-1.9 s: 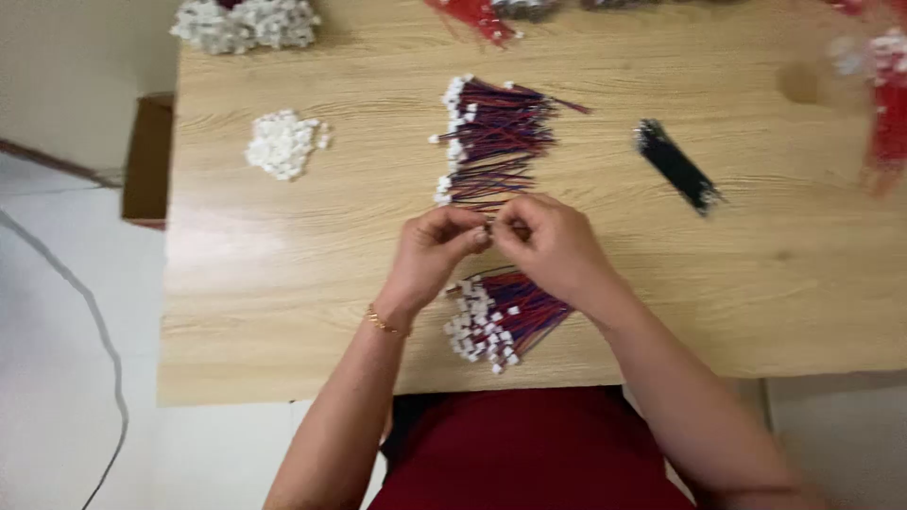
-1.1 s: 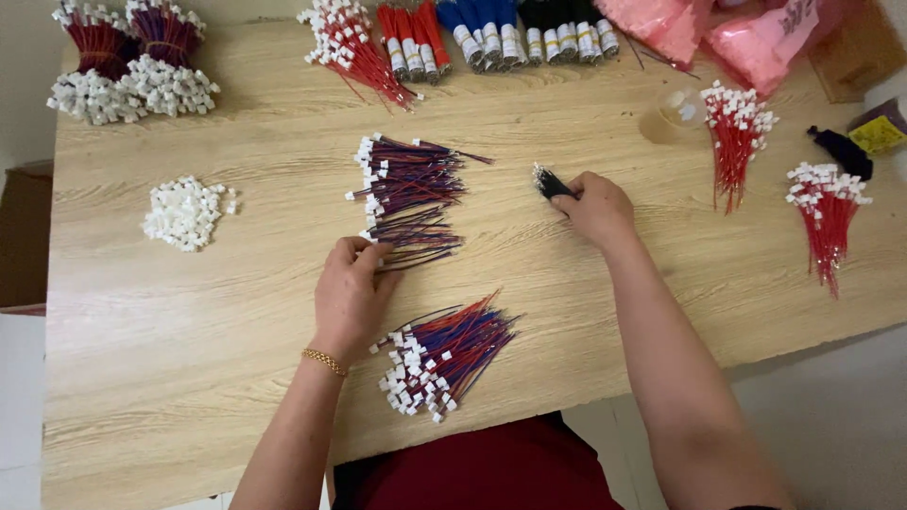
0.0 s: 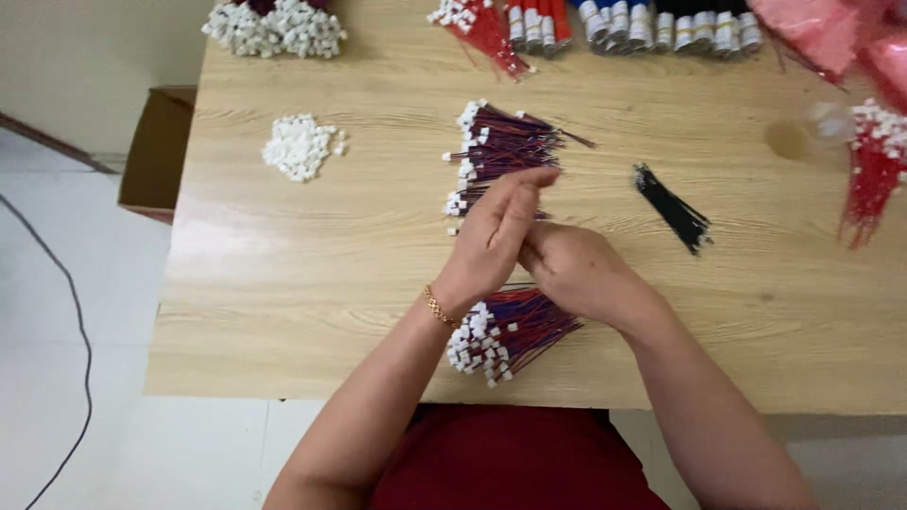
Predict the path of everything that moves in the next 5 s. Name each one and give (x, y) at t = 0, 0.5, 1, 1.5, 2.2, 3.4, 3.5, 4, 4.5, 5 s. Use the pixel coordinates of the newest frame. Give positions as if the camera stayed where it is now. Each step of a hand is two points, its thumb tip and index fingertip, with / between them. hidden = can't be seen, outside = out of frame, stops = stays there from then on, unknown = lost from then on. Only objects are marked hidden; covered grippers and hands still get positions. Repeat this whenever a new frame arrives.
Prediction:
small bunch of black wires: (640, 189) (531, 235) (535, 237) (542, 235) (553, 231) (541, 231) (539, 233) (547, 223) (577, 209) (531, 245)
white connector with colored wires: hidden hidden hidden hidden (520, 270) (507, 236) (508, 237) (517, 224) (497, 228) (497, 228)
left hand: (528, 190)/(555, 166) (507, 251)/(507, 237) (463, 278)/(463, 245) (511, 342)/(509, 311) (507, 275)/(501, 255) (488, 236)/(488, 225) (493, 239)/(491, 225) (496, 234)/(494, 219) (474, 301)/(477, 276) (484, 286)/(486, 281)
right hand: (519, 252)/(521, 253) (526, 241)/(520, 243) (517, 242)/(522, 245) (523, 234)/(529, 251) (527, 235)/(535, 248) (512, 231)/(519, 233) (512, 233)/(516, 236) (519, 219)/(517, 228) (568, 211)/(564, 222) (513, 242)/(518, 262)

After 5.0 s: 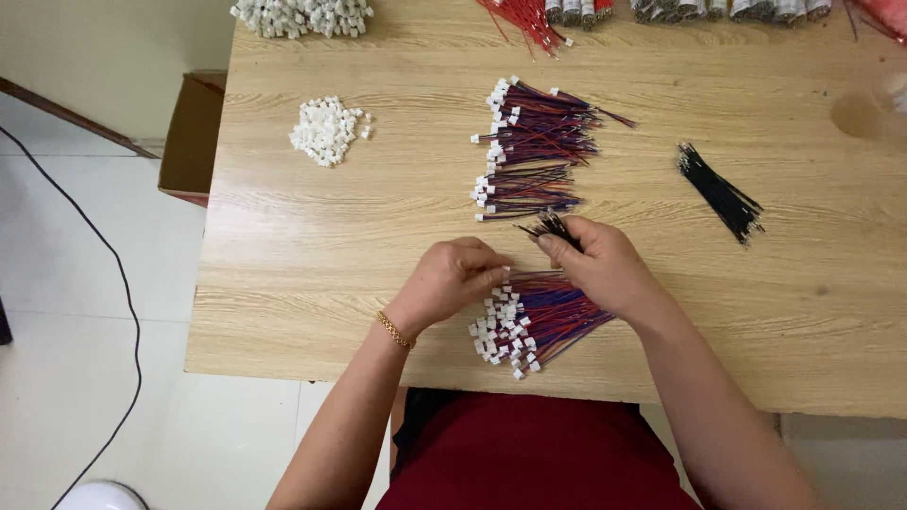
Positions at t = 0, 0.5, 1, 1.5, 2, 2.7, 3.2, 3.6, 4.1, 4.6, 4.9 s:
small bunch of black wires: (560, 232) (559, 236) (561, 228) (555, 228) (552, 231) (554, 233) (550, 234) (543, 233) (680, 163) (565, 230) (571, 229)
white connector with colored wires: (539, 273) (532, 243) (528, 238) (523, 234) (524, 237) (524, 236) (522, 237) (520, 238) (521, 212) stops
left hand: (509, 273)/(511, 267) (513, 240)/(514, 230) (509, 231)/(513, 223) (500, 225)/(508, 218) (504, 229)/(510, 221) (502, 226)/(507, 219) (505, 228)/(508, 223) (508, 229)/(510, 224) (489, 186)/(482, 161) (475, 299)/(475, 283) (465, 282)/(469, 268)
right hand: (540, 228)/(545, 248) (539, 236)/(532, 232) (537, 234)/(539, 225) (541, 231)/(543, 231) (537, 232)/(539, 236) (528, 235)/(531, 232) (529, 234)/(532, 231) (523, 232)/(525, 228) (656, 156)/(633, 171) (538, 227)/(541, 234) (548, 225)/(551, 239)

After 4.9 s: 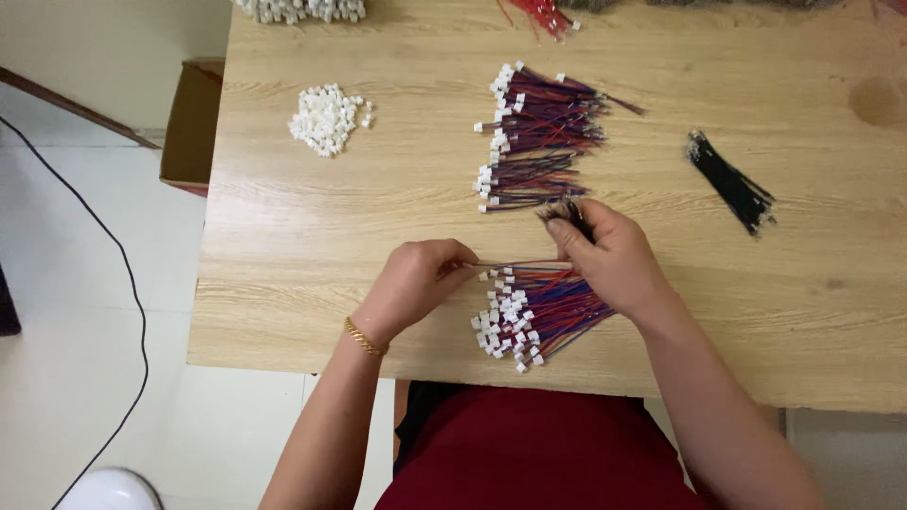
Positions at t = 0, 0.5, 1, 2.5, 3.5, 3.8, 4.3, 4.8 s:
small bunch of black wires: (577, 222) (566, 224) (570, 216) (647, 174) (573, 221) (569, 224) (565, 217) (554, 218)
white connector with colored wires: (516, 264) (527, 229) (528, 221) (528, 209) hidden hidden hidden hidden
white connector with colored wires: hidden hidden hidden hidden (503, 230) (535, 230) (529, 221) (528, 227)
left hand: (468, 276)/(473, 262) (513, 232)/(517, 213) (503, 222)/(513, 208) (489, 243)/(501, 208) (475, 232)/(488, 218) (521, 233)/(526, 218) (504, 224)/(510, 208) (507, 229)/(512, 212)
right hand: (553, 218)/(556, 233) (539, 224)/(534, 221) (545, 216)/(539, 212) (624, 173)/(608, 176) (545, 223)/(541, 222) (548, 233)/(547, 223) (539, 216)/(540, 210) (533, 220)/(540, 221)

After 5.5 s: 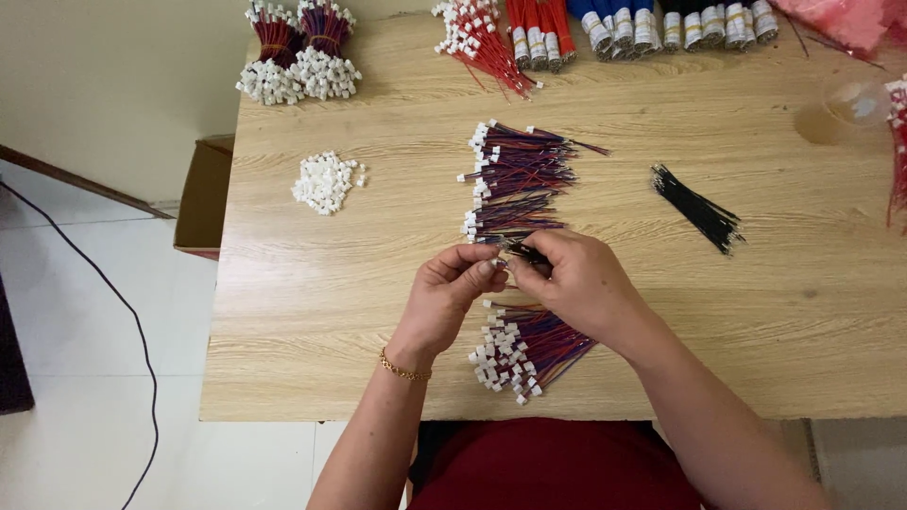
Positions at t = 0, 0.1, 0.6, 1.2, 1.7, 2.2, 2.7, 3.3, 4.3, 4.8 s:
small bunch of black wires: (531, 254) (530, 254) (534, 253) (527, 256) (613, 195) (543, 250) (538, 249) (529, 250) stops
white connector with colored wires: (512, 266) (512, 267) (510, 266) (512, 271) (523, 243) hidden hidden hidden hidden hidden
left hand: (489, 264)/(494, 252) (488, 263)/(495, 251) (486, 264)/(493, 252) (500, 263)/(501, 252) (505, 267)/(507, 241) (497, 268)/(502, 256) (501, 265)/(501, 255) (486, 259)/(484, 235) (497, 266)/(501, 251) (500, 261)/(506, 250)
right hand: (512, 261)/(523, 257) (515, 261)/(526, 261) (518, 260)/(529, 258) (514, 260)/(522, 258) (605, 200)/(593, 208) (519, 257)/(520, 255) (515, 263)/(512, 252) (511, 256)/(517, 251) stops

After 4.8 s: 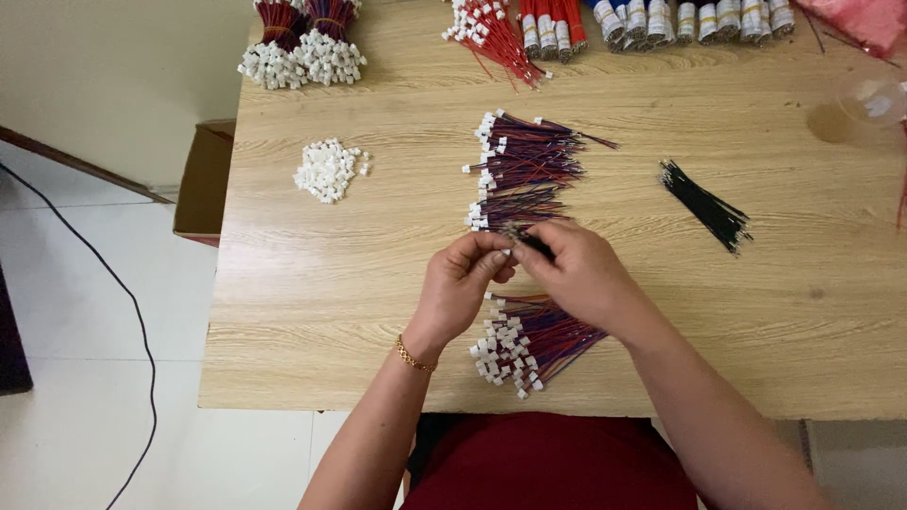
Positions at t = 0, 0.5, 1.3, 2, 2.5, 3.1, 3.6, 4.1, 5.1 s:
small bunch of black wires: (534, 244) (533, 238) (549, 248) (545, 255) (547, 249) (545, 251) (573, 213) (535, 250) (552, 242)
white connector with colored wires: (516, 258) (518, 256) (504, 241) hidden hidden hidden hidden hidden hidden
white connector with colored wires: hidden hidden (517, 296) (519, 271) (514, 255) (521, 264) (525, 241) (499, 234) hidden
white connector with colored wires: hidden hidden hidden hidden hidden hidden hidden (523, 297) (522, 256)
left hand: (503, 254)/(510, 243) (500, 248)/(507, 237) (491, 299)/(492, 287) (499, 267)/(503, 252) (488, 253)/(501, 242) (499, 261)/(508, 247) (487, 231)/(493, 217) (502, 301)/(498, 291) (503, 253)/(508, 245)
right hand: (522, 249)/(523, 242) (522, 247)/(524, 240) (533, 254)/(530, 250) (525, 262)/(516, 248) (527, 258)/(533, 250) (524, 259)/(535, 257) (556, 208)/(551, 216) (526, 252)/(526, 262) (527, 257)/(527, 242)

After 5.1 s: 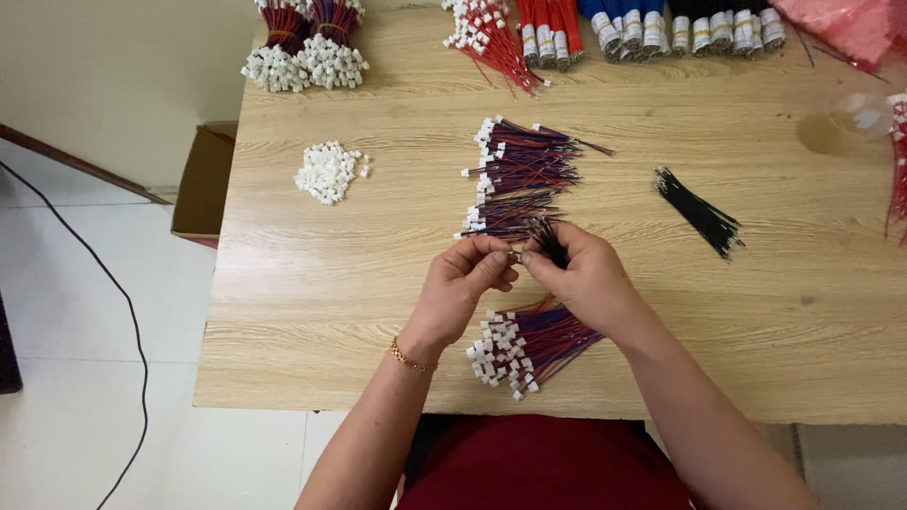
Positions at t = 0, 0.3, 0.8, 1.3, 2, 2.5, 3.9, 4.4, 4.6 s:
small bunch of black wires: (551, 245) (550, 246) (544, 249) (531, 254) (575, 217) (545, 247) (544, 250) (532, 251) (581, 207)
white connector with colored wires: hidden hidden hidden hidden (538, 301) (533, 282) (520, 261) (515, 266) (527, 244)
left hand: (503, 255)/(508, 247) (492, 249)/(501, 240) (494, 249)/(504, 241) (502, 259)/(508, 252) (519, 320)/(517, 307) (511, 288)/(520, 279) (497, 257)/(504, 246) (504, 256)/(507, 245) (489, 230)/(493, 219)
right hand: (527, 259)/(526, 245) (532, 249)/(529, 246) (525, 257)/(535, 254) (515, 260)/(523, 249) (567, 216)/(559, 227) (541, 259)/(533, 259) (527, 257)/(531, 254) (514, 257)/(521, 253) (567, 203)/(554, 218)

